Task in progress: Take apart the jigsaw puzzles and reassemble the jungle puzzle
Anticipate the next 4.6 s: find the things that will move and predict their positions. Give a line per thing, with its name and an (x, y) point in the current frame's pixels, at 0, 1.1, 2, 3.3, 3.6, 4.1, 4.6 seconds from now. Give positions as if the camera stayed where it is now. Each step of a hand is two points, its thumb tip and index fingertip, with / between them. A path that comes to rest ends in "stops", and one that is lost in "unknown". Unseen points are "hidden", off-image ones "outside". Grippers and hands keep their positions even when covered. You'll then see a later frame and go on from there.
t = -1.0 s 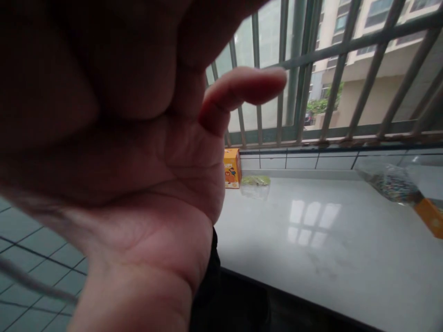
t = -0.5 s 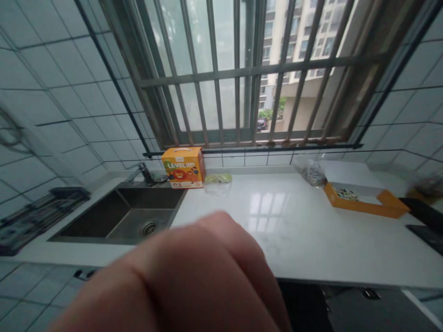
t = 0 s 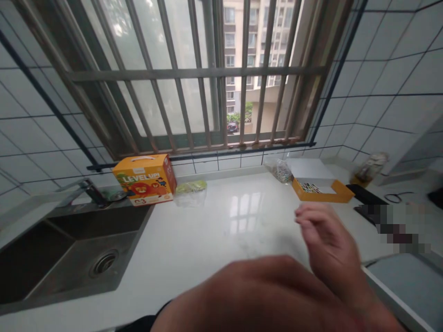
clear plastic bag: (191, 193) (192, 190) (207, 188) (218, 194) (217, 195) (222, 193) (222, 194)
stack of jigsaw pieces: (191, 187) (191, 187) (204, 190) (211, 191) (208, 193) (216, 189) (215, 191)
left hand: (240, 240)/(245, 226) (198, 196)/(198, 190) (211, 193)/(216, 193) (200, 188)/(202, 187) (198, 188)/(201, 188) (201, 187)/(207, 186) (204, 189)/(204, 189)
right hand: (305, 226)/(300, 229) (218, 208)/(216, 210) (224, 202)/(217, 196) (211, 195)/(214, 182) (210, 206)/(209, 184) (212, 195)/(212, 183) (210, 199)/(211, 183)

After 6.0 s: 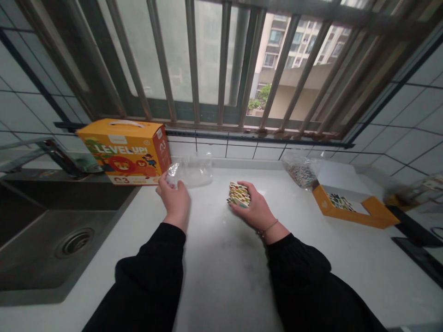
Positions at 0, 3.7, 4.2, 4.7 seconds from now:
stack of jigsaw pieces: (239, 195) (253, 215) stops

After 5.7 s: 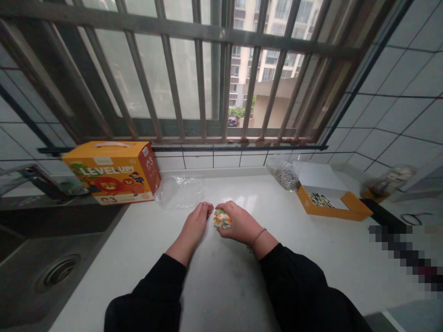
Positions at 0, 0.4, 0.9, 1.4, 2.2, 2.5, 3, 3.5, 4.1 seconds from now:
left hand: (206, 203)/(213, 209) (207, 205)/(213, 211) (211, 206)/(215, 213) (224, 214)/(215, 207) (225, 231)/(220, 201) (221, 209)/(219, 198) (214, 203)/(217, 202) (218, 213)/(219, 203) (211, 202)/(217, 201)
right hand: (221, 229)/(216, 210) (221, 228)/(220, 205) (222, 231)/(217, 210) (218, 231)/(212, 206) (221, 233)/(221, 210) (216, 235)/(216, 213) stops

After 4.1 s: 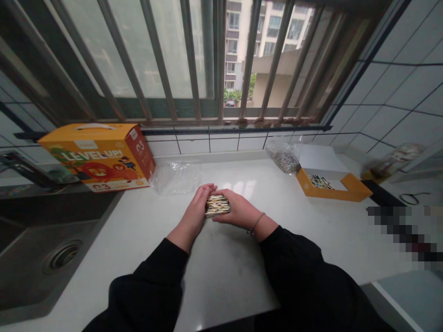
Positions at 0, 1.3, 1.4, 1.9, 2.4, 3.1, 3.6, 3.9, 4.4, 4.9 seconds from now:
stack of jigsaw pieces: (217, 205) (220, 197) (221, 198) (219, 199) (220, 201) (226, 194) (221, 199) stops
left hand: (206, 187)/(213, 186) (203, 185)/(210, 186) (203, 185)/(209, 186) (203, 185)/(211, 184) (202, 185)/(212, 184) (229, 207)/(218, 184) (227, 213)/(222, 194) (230, 221)/(218, 186) (229, 211)/(220, 189) (228, 210)/(220, 192)
right hand: (215, 221)/(212, 195) (219, 209)/(220, 186) (218, 212)/(219, 186) (216, 213)/(218, 192) (216, 215)/(217, 194) (228, 184)/(222, 188) (219, 191)/(220, 202) (220, 194)/(226, 190) (223, 193)/(229, 190) (230, 186)/(235, 188)

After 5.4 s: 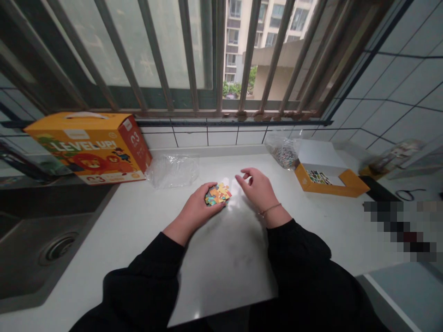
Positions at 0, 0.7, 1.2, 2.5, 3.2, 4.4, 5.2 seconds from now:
stack of jigsaw pieces: (217, 195) (216, 196) (214, 196) (217, 196) (220, 201) (220, 202) (220, 207)
white and teal jigsaw piece: (248, 180) (259, 179) stops
grey, teal and yellow jigsaw piece: hidden (222, 194) (236, 198) (281, 196) stops
orange and pink jigsaw piece: hidden (230, 187) (238, 183) (234, 178) (239, 178) stops
olive and teal jigsaw piece: hidden hidden hidden (217, 193) hidden (190, 188) (193, 194)
left hand: (223, 203)/(217, 186) (223, 204)/(219, 188) (220, 201)/(217, 188) (227, 207)/(215, 179) (227, 216)/(223, 186) (198, 183)/(194, 179) (172, 187)/(171, 184)
right hand: (237, 178)/(240, 173) (230, 180)/(235, 178) (239, 182)/(237, 180) (234, 183)/(232, 183) (219, 190)/(220, 184) (216, 195)/(215, 182) (214, 199)/(219, 198)

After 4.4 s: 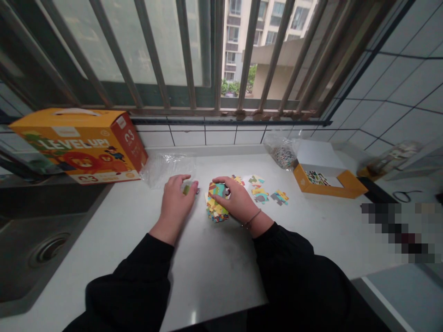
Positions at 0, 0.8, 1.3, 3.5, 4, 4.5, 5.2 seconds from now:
stack of jigsaw pieces: (217, 203) (217, 208) (219, 209) (220, 214) stops
teal, red and orange jigsaw piece: hidden (173, 193) (163, 196) stops
green and cream jigsaw piece: hidden hidden (214, 205) (207, 191) (196, 185) (196, 184) (186, 172)
yellow and orange jigsaw piece: hidden hidden hidden hidden (215, 183) (216, 181) (216, 173)
left hand: (195, 184)/(191, 179) (168, 187)/(167, 184) (223, 215)/(219, 191) (210, 192)/(201, 190) (199, 185)/(191, 186) (197, 184)/(189, 186) (196, 183)/(193, 184)
right hand: (214, 196)/(213, 182) (211, 200)/(216, 199) (221, 185)/(224, 191) unknown

